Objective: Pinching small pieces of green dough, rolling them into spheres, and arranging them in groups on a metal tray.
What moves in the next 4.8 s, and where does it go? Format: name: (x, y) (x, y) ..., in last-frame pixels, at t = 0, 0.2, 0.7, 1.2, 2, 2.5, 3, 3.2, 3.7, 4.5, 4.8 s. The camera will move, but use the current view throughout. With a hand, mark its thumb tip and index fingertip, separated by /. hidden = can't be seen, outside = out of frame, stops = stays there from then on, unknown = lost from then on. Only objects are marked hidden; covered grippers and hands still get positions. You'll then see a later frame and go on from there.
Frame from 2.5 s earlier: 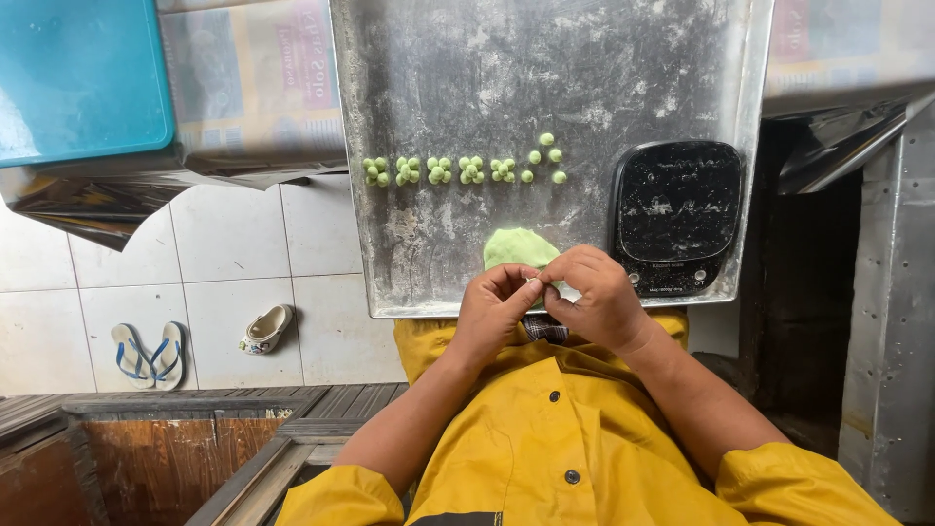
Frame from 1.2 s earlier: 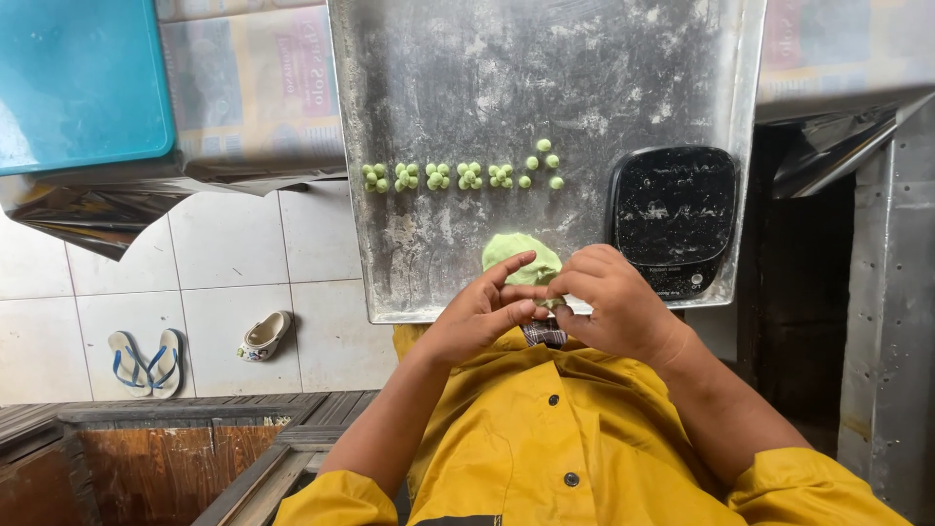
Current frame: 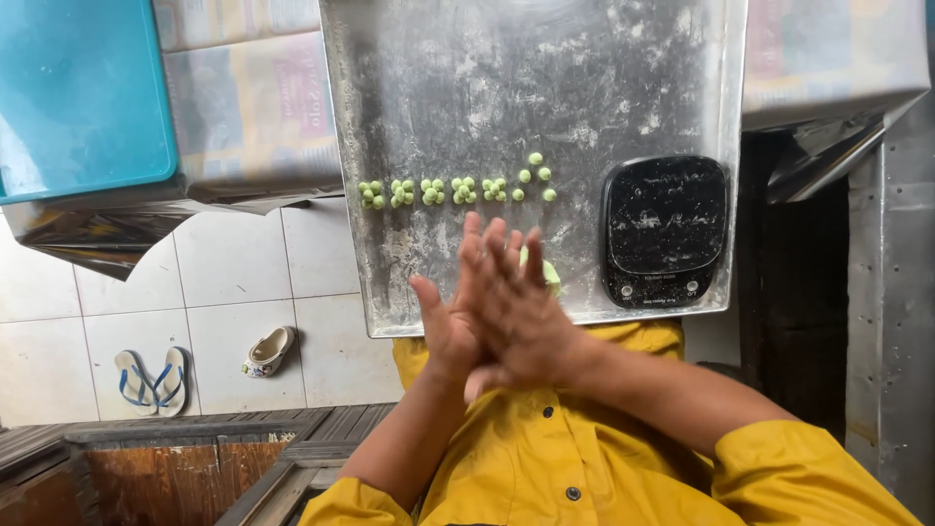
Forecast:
small green dough ball: hidden hidden (538, 303) hidden hidden hidden hidden hidden (519, 307) (512, 302) (510, 300)
left hand: (411, 266)/(494, 212) (438, 260)/(521, 224) (470, 243)/(560, 220) (448, 245)/(532, 206) (466, 250)/(552, 220) (440, 243)/(523, 203) (459, 314)/(491, 235) (440, 246)/(537, 209) (463, 243)/(562, 226) (458, 310)/(487, 245) (458, 243)/(546, 226)
right hand: (464, 403)/(451, 290) (458, 385)/(461, 281) (680, 253)/(598, 166) (475, 344)/(485, 237) (470, 354)/(474, 245) (467, 347)/(486, 254) (509, 301)/(527, 193) (469, 317)/(475, 251) (600, 290)/(567, 171) (475, 317)/(495, 217) (527, 298)/(518, 278)

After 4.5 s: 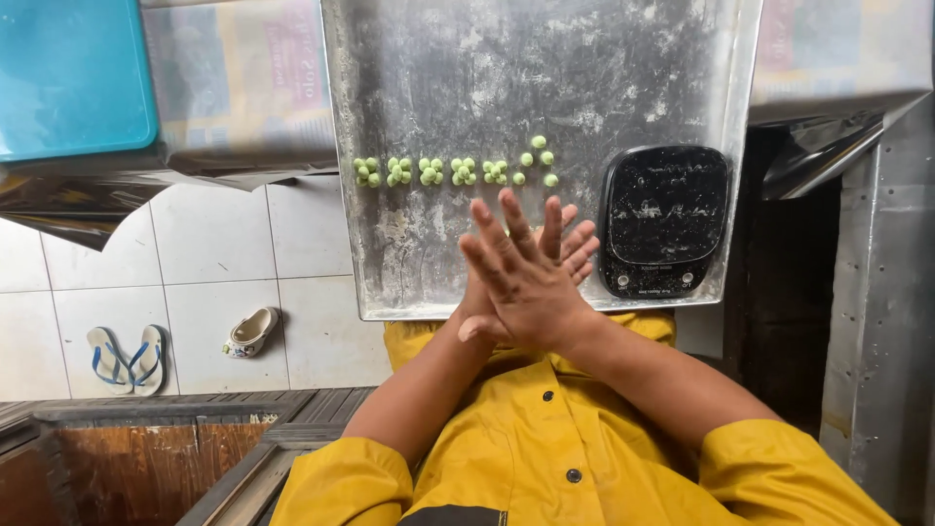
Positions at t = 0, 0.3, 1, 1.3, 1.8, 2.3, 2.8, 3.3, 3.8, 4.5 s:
small green dough ball: (511, 285) (508, 283) (580, 151) (565, 139) stops
left hand: (456, 292)/(489, 226) (457, 223)/(548, 209) (460, 237)/(539, 227) (461, 246)/(536, 240) (474, 247)/(545, 246) (471, 244)/(539, 246) (523, 297)/(527, 217) (545, 281)/(539, 247) (540, 277)/(538, 257) (542, 280)/(540, 265)
right hand: (474, 300)/(499, 196) (527, 281)/(519, 261) (579, 162)/(581, 150) (573, 147)/(574, 135) (569, 150)/(570, 139) (571, 148)/(572, 137) (534, 273)/(535, 263) (545, 273)/(538, 254) (543, 276)/(536, 262) (554, 283)/(549, 270)

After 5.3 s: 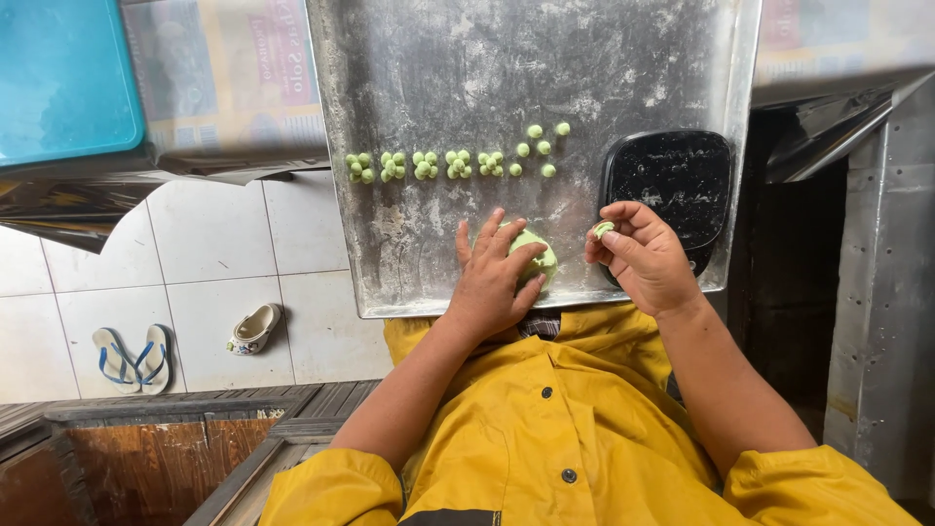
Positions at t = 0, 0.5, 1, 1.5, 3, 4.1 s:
small green dough ball: (603, 229) (565, 247) (619, 213) hidden hidden hidden
left hand: (542, 279)/(543, 249) (562, 262)/(559, 240) (558, 267)/(552, 244) (541, 261)/(547, 253) (425, 231)/(520, 191) (432, 226)/(524, 191)
right hand: (606, 235)/(602, 215) (574, 250)/(572, 237) (620, 219)/(622, 213) (550, 274)/(550, 261) (460, 372)/(464, 271) (457, 301)/(471, 208)

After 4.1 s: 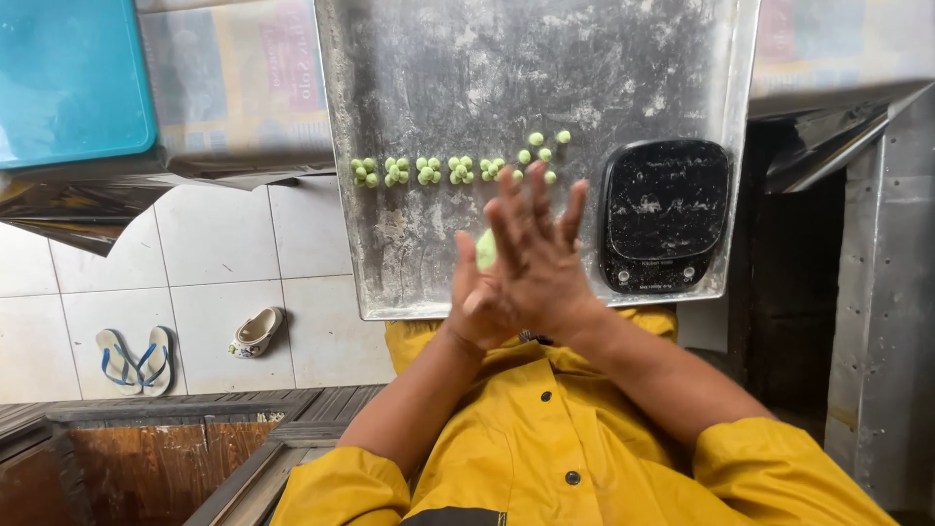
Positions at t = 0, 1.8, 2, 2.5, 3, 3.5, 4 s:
small green dough ball: hidden hidden (526, 287) (512, 296) (498, 305) (505, 309) (507, 311)
left hand: (432, 232)/(522, 199) (474, 269)/(536, 197) (448, 221)/(556, 206) (466, 236)/(544, 209) (448, 241)/(545, 232) (468, 243)/(558, 243) (471, 245)/(560, 244)
right hand: (455, 305)/(470, 214) (463, 310)/(480, 207) (560, 258)/(545, 156) (457, 320)/(465, 216) (577, 167)/(576, 128) (566, 147)/(563, 136) (568, 150)/(569, 136)

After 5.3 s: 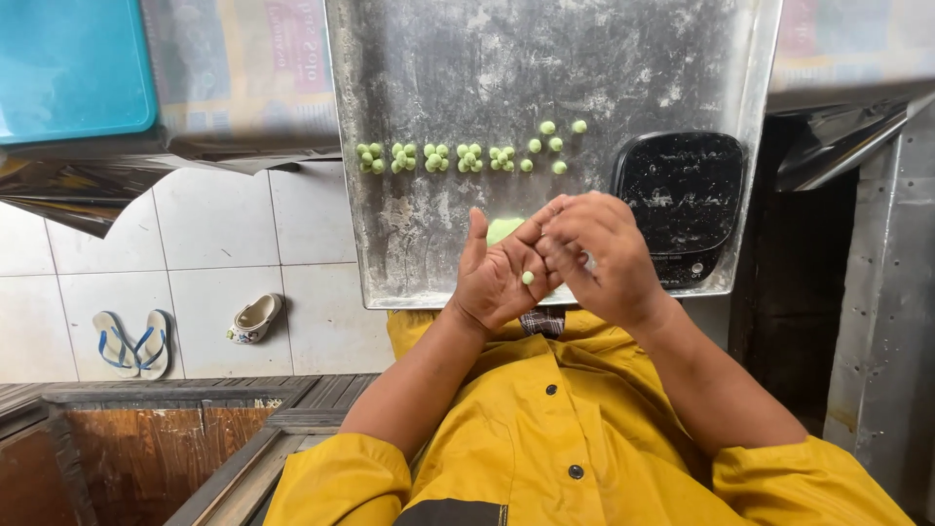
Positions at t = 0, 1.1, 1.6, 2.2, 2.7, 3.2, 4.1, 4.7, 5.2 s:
small green dough ball: (527, 276) (549, 176) (541, 168) stops
left hand: (464, 216)/(562, 205) (469, 233)/(540, 224) (473, 241)/(540, 234) (477, 243)/(541, 236) (479, 244)/(536, 236) (534, 288)/(542, 226) (546, 265)/(539, 248) (543, 263)/(538, 249) (548, 271)/(544, 246)
right hand: (542, 254)/(539, 228) (551, 183)/(558, 175) (543, 177)/(549, 168) (544, 178)/(549, 168) (549, 175)/(552, 166) (536, 264)/(534, 252) (551, 256)/(538, 242) (550, 252)/(546, 248) (631, 217)/(633, 200)

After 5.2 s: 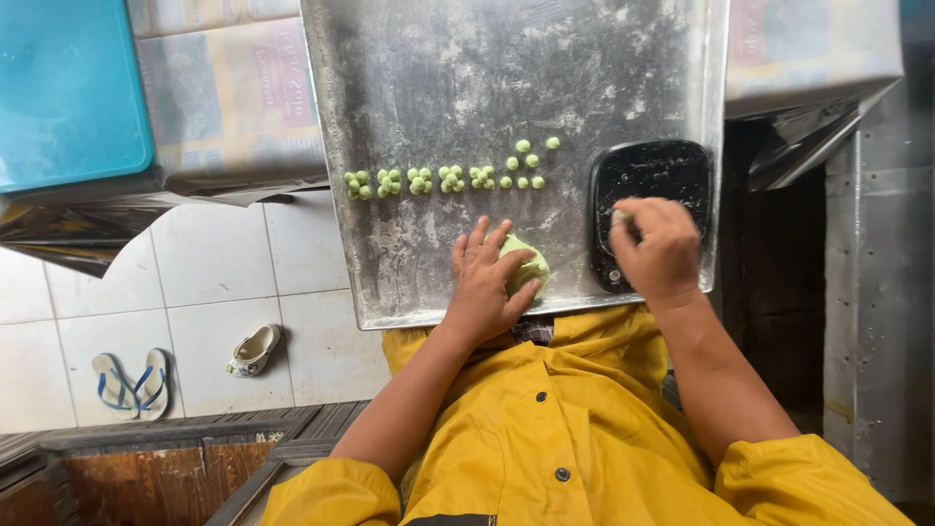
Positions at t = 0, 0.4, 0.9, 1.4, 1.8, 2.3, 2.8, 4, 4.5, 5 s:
small green dough ball: (619, 215) (559, 258) (622, 211) hidden hidden hidden (513, 294) hidden (518, 292) hidden
left hand: (538, 281)/(532, 258) (536, 283)/(524, 237) (538, 277)/(525, 241) (536, 267)/(544, 266) (540, 268)/(559, 247) (423, 243)/(486, 204) (455, 221)/(544, 190) (470, 213)/(540, 187) (459, 217)/(553, 198) (443, 226)/(523, 195)
right hand: (615, 225)/(614, 209) (556, 258)/(557, 239) (615, 218)/(621, 205) (544, 280)/(559, 219) (519, 246)/(509, 181) (448, 389)/(431, 283) (625, 251)/(563, 143) (478, 299)/(495, 206) (545, 260)/(540, 151) (457, 328)/(468, 225)

